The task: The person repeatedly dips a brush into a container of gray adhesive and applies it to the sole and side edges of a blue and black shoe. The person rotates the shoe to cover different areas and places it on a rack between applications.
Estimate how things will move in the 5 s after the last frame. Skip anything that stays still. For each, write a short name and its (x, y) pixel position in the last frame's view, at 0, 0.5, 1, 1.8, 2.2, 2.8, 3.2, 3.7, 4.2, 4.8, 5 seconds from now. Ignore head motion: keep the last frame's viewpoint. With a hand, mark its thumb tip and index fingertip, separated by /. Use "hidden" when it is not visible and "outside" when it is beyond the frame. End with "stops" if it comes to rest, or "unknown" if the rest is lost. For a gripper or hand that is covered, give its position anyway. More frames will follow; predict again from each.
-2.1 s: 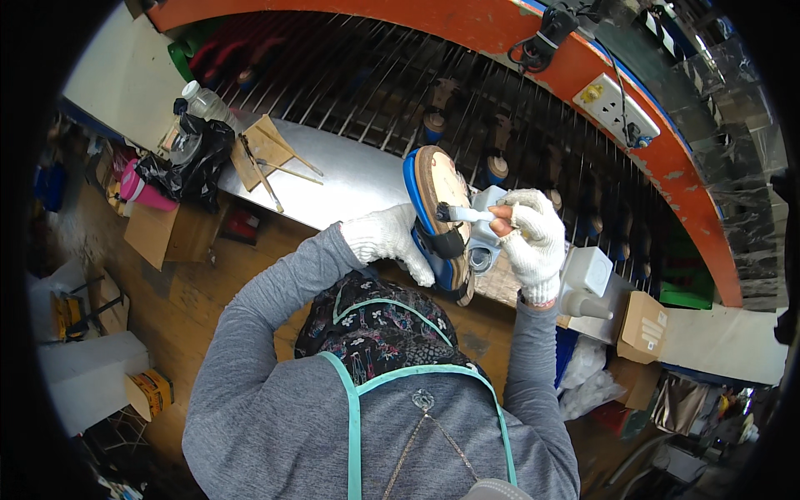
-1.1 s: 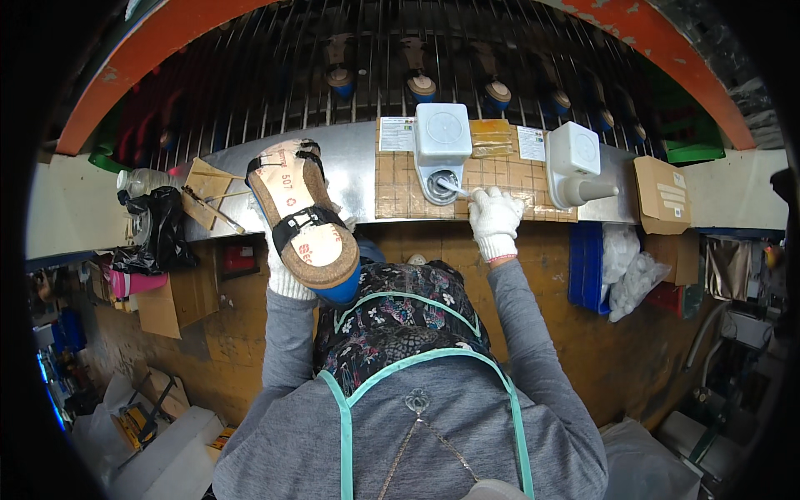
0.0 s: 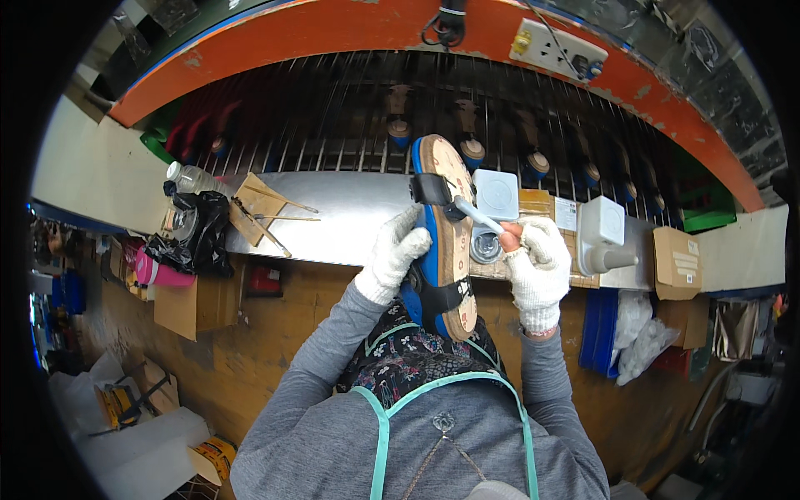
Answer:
white-handled glue brush: (479, 216) (451, 186) (454, 211) (444, 204) (453, 223) (457, 218) (453, 225) (441, 256) (436, 252) (381, 226) (374, 225)
black-strapped sandal on blue last: (441, 237) (408, 228) (406, 214) (398, 212) (406, 192) (407, 190) (398, 213) (373, 235) (371, 236) (346, 252) (348, 247)
left hand: (426, 233)/(434, 209) (405, 229)/(413, 202) (384, 196)/(414, 181) (389, 200)/(404, 185) (391, 170)/(403, 162) (398, 164)/(409, 156) (381, 182)/(401, 179) (373, 209)/(377, 200) (362, 188)/(392, 193) (367, 231)/(405, 245) (375, 239)/(409, 250)
right hand: (501, 239)/(504, 228) (480, 205)/(485, 197) (480, 222)/(481, 215) (472, 221)/(477, 212) (482, 236)/(485, 223) (488, 231)/(490, 220) (480, 239)/(478, 233) (470, 271)/(472, 259) (461, 257)/(459, 244) (403, 216)/(398, 201) (394, 208)/(392, 196)

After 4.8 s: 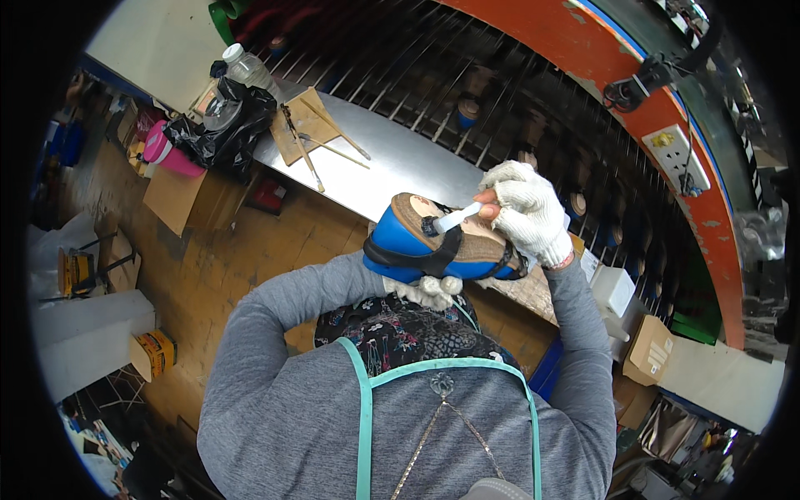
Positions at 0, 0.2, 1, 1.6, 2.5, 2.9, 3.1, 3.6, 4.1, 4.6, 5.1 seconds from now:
white-handled glue brush: (455, 217) (447, 212) (476, 101) (449, 115) (512, 282) (520, 268) (516, 268) (517, 276) (532, 278) (542, 290) (577, 254)
black-strapped sandal on blue last: (440, 245) (439, 242) (400, 126) (348, 76) (351, 49) stops
black-strapped sandal on blue last: (471, 102) (471, 102) (471, 102) (455, 144) (420, 236) (410, 186) (392, 198) (393, 193) (456, 245) (501, 248) (501, 257)
left hand: (433, 211)/(470, 247) (434, 221)/(469, 252) (372, 112)/(407, 118) (338, 67)/(354, 70) (400, 225)/(419, 209) (333, 264)/(354, 125) (333, 266)/(341, 140) (401, 230)/(371, 165) (483, 246)/(489, 206) (509, 251)/(518, 242) (494, 271)/(510, 269)
right hand: (482, 220)/(482, 202) (476, 208)/(475, 193) (481, 115)/(480, 118) (447, 110)/(463, 110) (512, 299)/(514, 298) (523, 289)/(526, 290) (520, 287)/(523, 288) (526, 288)/(519, 292) (540, 299)/(542, 299) (547, 319)/(553, 311) (580, 292)/(595, 285)

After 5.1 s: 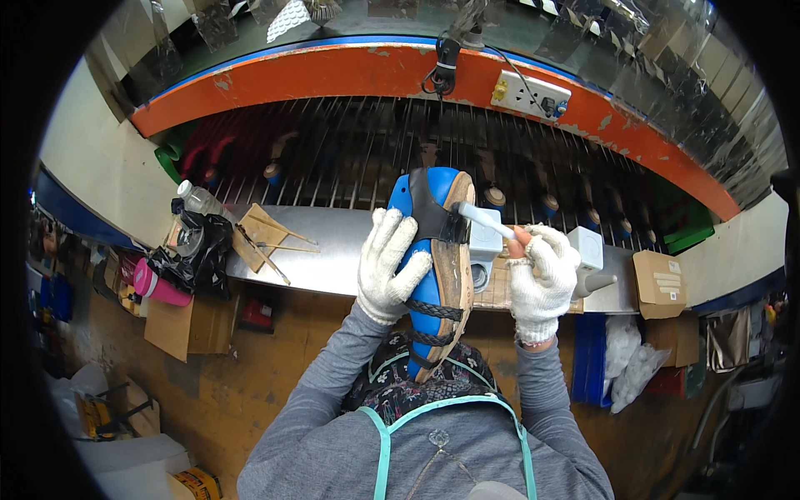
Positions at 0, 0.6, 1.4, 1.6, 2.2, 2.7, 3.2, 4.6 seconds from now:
white-handled glue brush: (485, 220) (465, 247) (462, 252) (463, 265) (475, 288) (469, 257) (458, 287) (456, 276)
black-strapped sandal on blue last: (435, 262) (421, 254) (412, 240) (410, 236) (425, 234) (415, 232) (407, 236) (416, 249)
left hand: (427, 272)/(426, 257) (409, 253)/(414, 240) (404, 235)/(405, 224) (406, 231)/(405, 218) (426, 234)/(414, 210) (415, 229)/(410, 209) (407, 227)/(395, 197) (413, 246)/(400, 213)
right hand: (510, 249)/(517, 235) (508, 263)/(507, 248) (498, 270)/(502, 253) (499, 281)/(503, 269) (487, 314)/(484, 308) (489, 287)/(494, 280) (471, 313)/(471, 308) (475, 297)/(476, 288)

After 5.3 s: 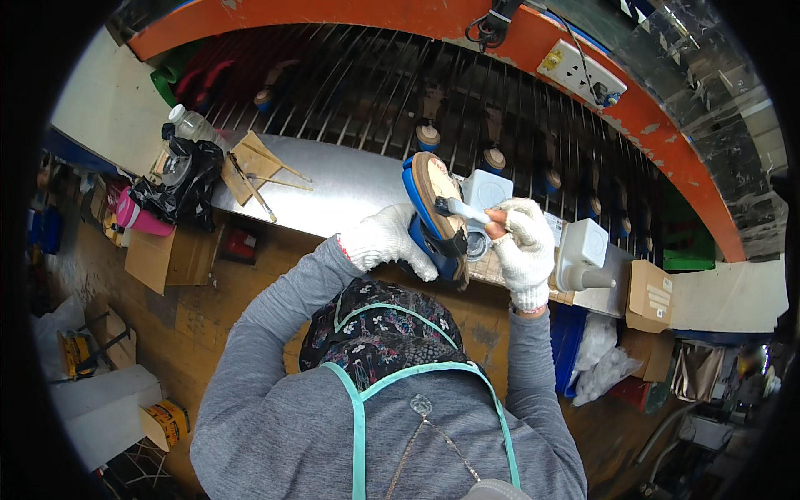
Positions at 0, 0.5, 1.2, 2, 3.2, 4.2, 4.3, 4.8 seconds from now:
white-handled glue brush: (466, 210) (489, 245) (482, 253) (484, 222) (458, 202) (445, 239) (445, 241) (457, 226)
black-strapped sandal on blue last: (436, 216) (420, 237) (335, 243) (428, 224) (417, 219) (405, 220) (404, 219) (410, 201)
left hand: (431, 283)/(449, 231) (411, 290)/(429, 244) (302, 215)/(354, 207) (422, 217)/(417, 189) (388, 190)/(418, 188) (387, 195)/(406, 188) (386, 188)/(405, 182) (394, 168)/(409, 168)
right hand: (486, 229)/(489, 215) (506, 261)/(507, 252) (491, 272)/(494, 269) (503, 251)/(513, 240) (480, 231)/(479, 224) (474, 257)/(479, 244) (474, 261)/(479, 248) (480, 251)/(487, 240)

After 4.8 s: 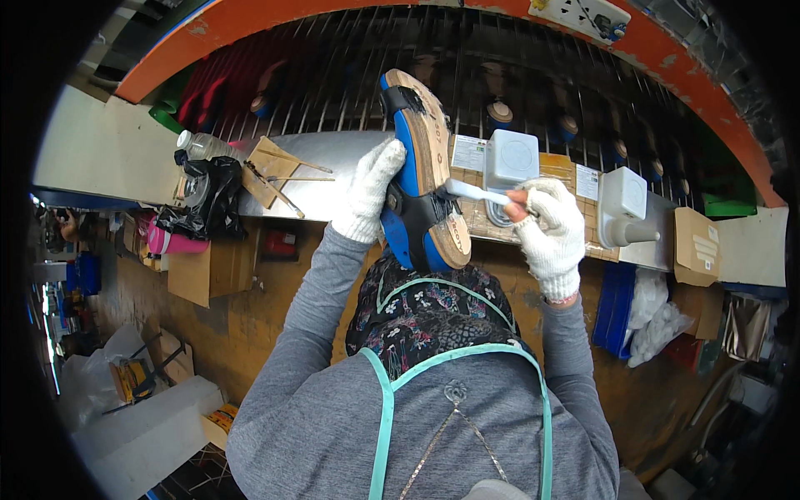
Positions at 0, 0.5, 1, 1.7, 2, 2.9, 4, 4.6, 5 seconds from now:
white-handled glue brush: (476, 192) (476, 192) (479, 228) (470, 212) (452, 201) (458, 180) (421, 103) (437, 93) (499, 219)
black-strapped sandal on blue last: (422, 175) (425, 191) (405, 202) (409, 205) (396, 223) (411, 200) (322, 104) (315, 87) (315, 87)
black-strapped sandal on blue last: (425, 71) (425, 71) (425, 71) (425, 71) (425, 71) (425, 71) (425, 71) (383, 22) (419, 152)
left hand: (396, 144)/(416, 141) (394, 155)/(425, 151) (391, 169)/(399, 165) (391, 156)/(424, 166) (419, 189)/(467, 187) (419, 180)/(460, 187) (310, 105)/(332, 104) (348, 116)/(373, 135) (381, 219)/(406, 187)
right hand: (504, 217)/(510, 204) (505, 216)/(504, 207) (509, 244)/(512, 235) (496, 226)/(496, 211) (477, 205)/(475, 190) (493, 182)/(494, 174) (414, 114)/(428, 120) (412, 122)/(436, 122) (504, 236)/(510, 234)

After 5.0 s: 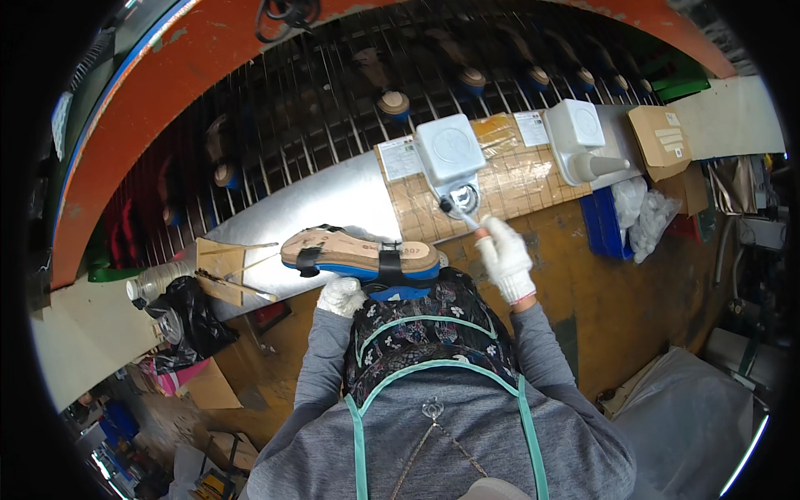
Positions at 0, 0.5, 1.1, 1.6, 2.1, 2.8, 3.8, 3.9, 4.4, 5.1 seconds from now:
white-handled glue brush: (464, 216) (474, 199) (486, 201) (492, 242) (474, 160) (482, 227) (458, 220) (452, 224) (462, 268) (459, 257)
black-strapped sandal on blue last: (362, 259) (256, 288) (355, 304) (418, 245) (432, 265) (430, 256) (404, 254) (397, 255) (371, 256) (376, 240)
left hand: (353, 285)/(358, 229) (263, 379)/(221, 281) (354, 312)/(320, 264) (393, 231)/(380, 231) (418, 266)/(417, 269) (409, 250)/(415, 251) (389, 250)/(397, 252) (379, 249)/(387, 253) (360, 246)/(356, 253) (369, 230)/(355, 230)
right hand: (477, 232)/(481, 227) (495, 213)/(497, 211) (505, 209)/(508, 208) (524, 264)/(526, 249) (517, 194)/(524, 181) (535, 228)/(542, 218) (519, 235)/(528, 222) (509, 235)/(516, 219) (502, 265)/(502, 249) (492, 280)/(493, 267)

